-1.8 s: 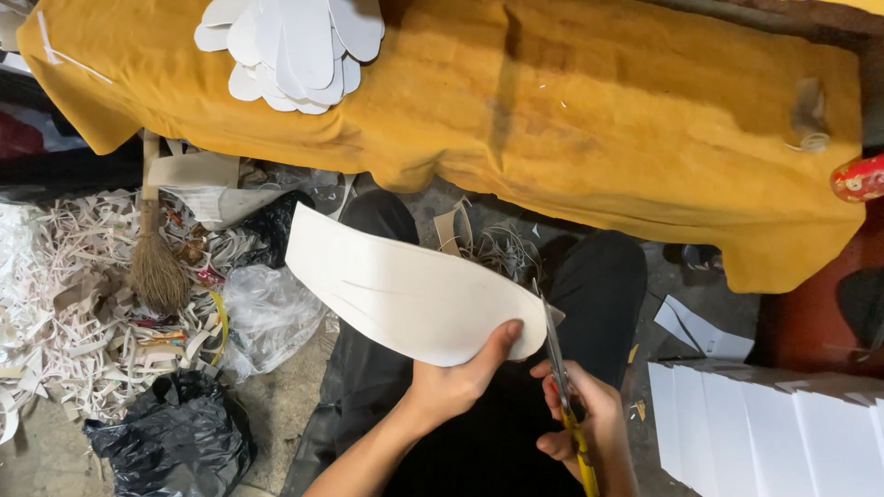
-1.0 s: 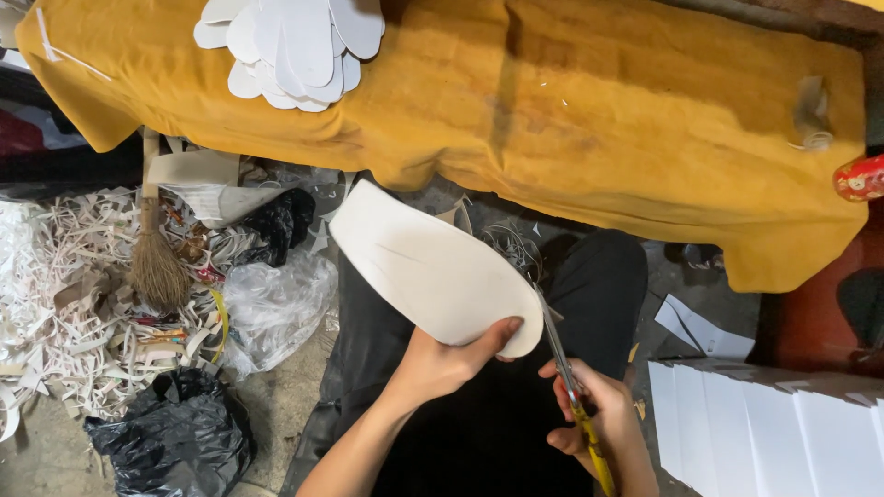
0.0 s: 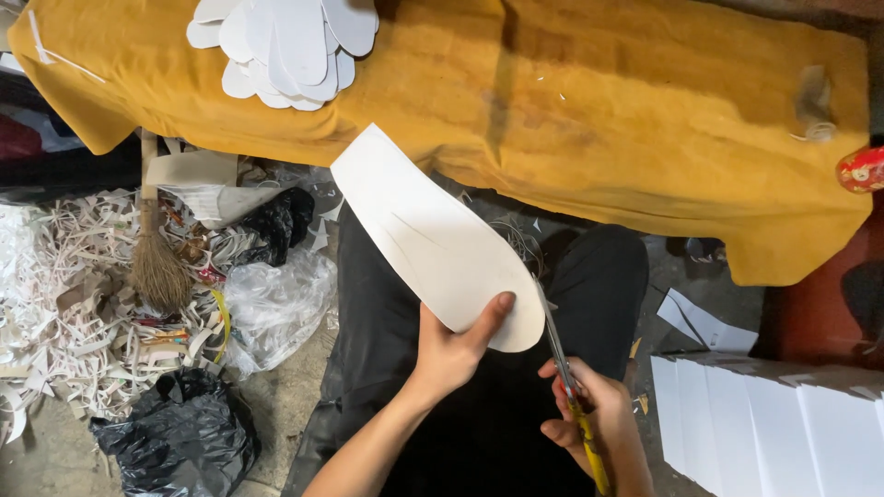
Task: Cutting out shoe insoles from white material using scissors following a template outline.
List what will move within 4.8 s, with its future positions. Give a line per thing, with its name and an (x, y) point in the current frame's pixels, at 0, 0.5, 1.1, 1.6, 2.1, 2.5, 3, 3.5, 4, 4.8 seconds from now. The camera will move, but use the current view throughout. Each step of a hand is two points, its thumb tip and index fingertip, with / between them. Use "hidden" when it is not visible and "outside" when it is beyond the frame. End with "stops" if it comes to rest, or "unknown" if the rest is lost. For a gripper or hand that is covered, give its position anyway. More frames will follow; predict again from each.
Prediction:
white insole sheet: (439, 246) (462, 260) (473, 257) (489, 262) (482, 244) (481, 248) (496, 262) (509, 275) (504, 276) (513, 299)
left hand: (507, 294)/(497, 283) (514, 305)/(505, 292) (522, 319)/(514, 287) (526, 337)/(522, 303) (512, 293)/(509, 315) (507, 292)/(504, 307) (516, 306)/(518, 303) (522, 301)/(498, 335) (515, 296)/(481, 335) (521, 316)/(508, 346)
right hand: (527, 417)/(545, 383) (538, 415)/(549, 386) (538, 415)/(553, 386) (537, 408)/(551, 380) (537, 415)/(545, 375) (529, 405)/(550, 385) (528, 398)/(545, 377) (538, 413)/(550, 392) (530, 410)/(548, 395) (535, 393)/(543, 401)

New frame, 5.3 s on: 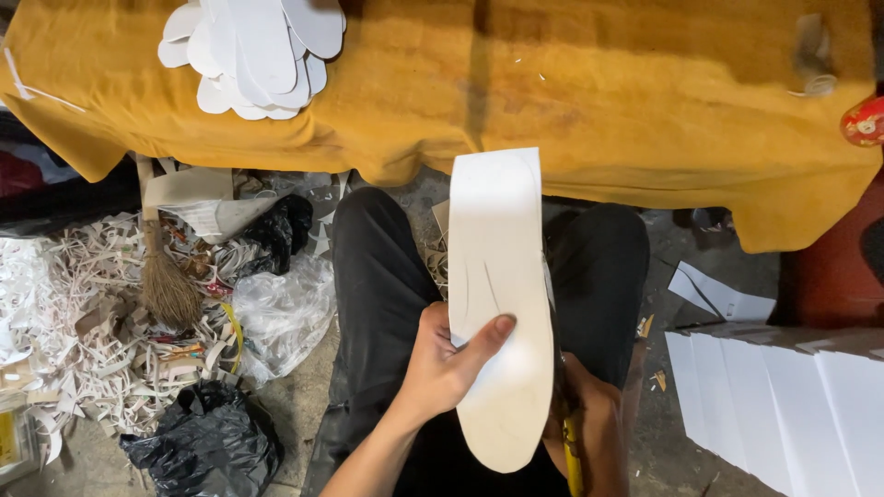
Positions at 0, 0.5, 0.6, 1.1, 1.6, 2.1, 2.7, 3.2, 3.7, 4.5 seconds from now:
white insole sheet: (500, 304) (520, 334) (518, 335) (495, 337) (499, 354) (502, 367) (494, 371) (494, 375) (481, 381) (461, 373)
yellow-handled scissors: (564, 400) (578, 421) (577, 421) (561, 386) (560, 394) (561, 387) (559, 373) (558, 369) (557, 374) (574, 380)
left hand: (507, 321)/(511, 347) (534, 286)/(510, 329) (530, 286)/(500, 331) (506, 269)/(509, 279) (507, 278)/(480, 324) (509, 289)/(483, 332) (506, 305)/(501, 329) (500, 284)/(502, 304) (500, 290)/(496, 316) (511, 306)/(457, 337)
right hand: (530, 389)/(552, 397) (561, 350)/(568, 375) (561, 364)/(563, 374) (556, 360)/(558, 394) (546, 391)/(538, 379) (553, 377)/(543, 369) (554, 378)/(545, 367) (562, 354)/(566, 381) (548, 398)/(543, 380) (534, 404)/(553, 371)

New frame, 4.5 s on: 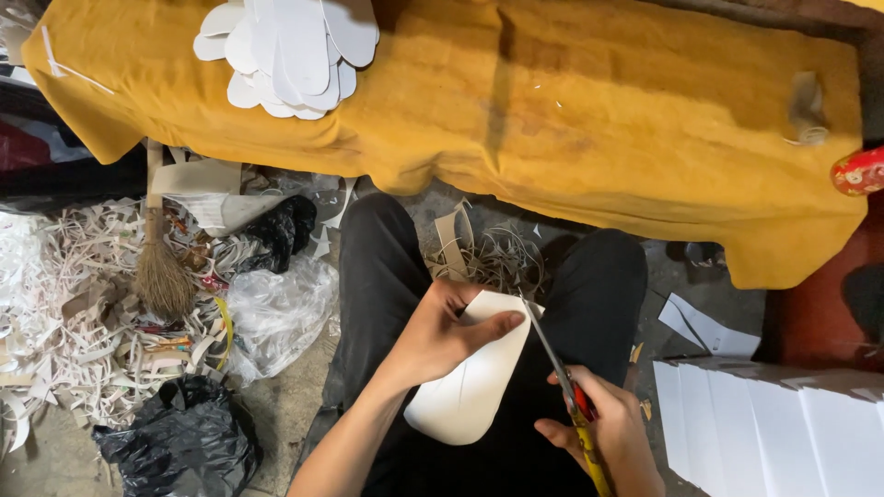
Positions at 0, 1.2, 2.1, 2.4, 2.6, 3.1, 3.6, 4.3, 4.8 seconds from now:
white insole sheet: (474, 376) (472, 361) (439, 323) (443, 323) (452, 314) (462, 296) (541, 256) (654, 285) (656, 278)
yellow-handled scissors: (572, 396) (592, 397) (553, 393) (558, 391) (563, 389) (571, 378) (629, 382) (696, 409) (707, 419)
left hand: (525, 315)/(471, 340) (496, 342)/(499, 349) (530, 297)/(529, 345) (538, 299)/(534, 352) (543, 295)/(538, 347) (561, 293)/(545, 340) (647, 302)/(628, 333) (752, 328)/(716, 354) (759, 342)/(725, 345)
right hand: (532, 417)/(552, 386) (555, 424)/(579, 388) (516, 403)/(530, 385) (520, 400)/(538, 387) (523, 397)/(546, 390) (537, 386)/(549, 376) (595, 386)/(602, 379) (679, 409)/(660, 395) (679, 419)/(672, 396)

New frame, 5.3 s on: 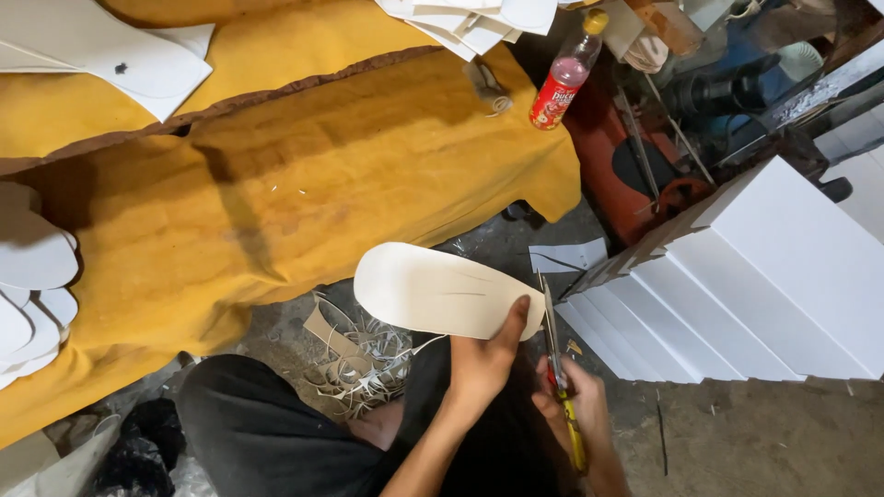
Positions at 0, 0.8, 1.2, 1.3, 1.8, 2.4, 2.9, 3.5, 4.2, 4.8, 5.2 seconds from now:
white insole sheet: (446, 293) (221, 368) (183, 407) (190, 419) (209, 425) (193, 441) (215, 431) (167, 465) (174, 478) (173, 488) outside
yellow-handled scissors: (559, 376) (430, 397) (402, 413) (403, 412) (396, 423) (388, 434) (384, 441) (370, 462) (347, 477) (341, 484) (340, 491)
left hand: (523, 301)/(520, 308) (318, 372)/(314, 356) (281, 413)/(279, 395) (281, 423)/(276, 403) (242, 430)/(264, 420) (248, 453)/(255, 417) (217, 455)/(243, 436) (210, 472)/(223, 464) (208, 483)/(215, 467) (195, 495)/(216, 479) outside/(190, 488)
right hand: (533, 395)/(536, 377) (408, 436)/(419, 397) (386, 456)/(402, 422) (398, 454)/(393, 421) (380, 467)/(398, 429) (372, 480)/(380, 436) (364, 488)/(384, 445) outside/(365, 460) outside/(332, 464) outside/(322, 468) outside/(325, 483)

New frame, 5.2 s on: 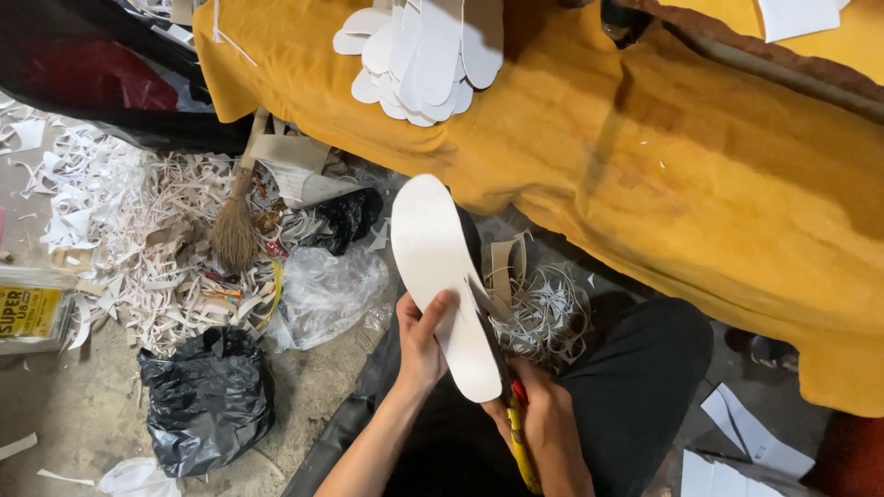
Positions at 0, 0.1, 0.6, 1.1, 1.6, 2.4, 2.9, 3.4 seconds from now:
white insole sheet: (442, 283) (439, 289) (398, 295) (395, 306) (404, 309) (427, 324) (440, 327) (445, 332)
yellow-handled scissors: (511, 389) (506, 394) (485, 388) (478, 385) (485, 384) (510, 386) (518, 382) (522, 383)
left hand: (447, 295)/(457, 285) (440, 283)/(447, 282) (414, 295)/(422, 303) (407, 300)/(416, 299) (416, 301)/(424, 294) (431, 291)/(433, 289) (444, 295)/(447, 289) (451, 300)/(454, 296)
right hand: (476, 391)/(499, 371) (473, 396)/(495, 361) (474, 402)/(477, 370) (468, 388)/(467, 371) (476, 380)/(470, 369) (491, 381)/(497, 371) (509, 385)/(504, 354) (538, 407)/(510, 363)

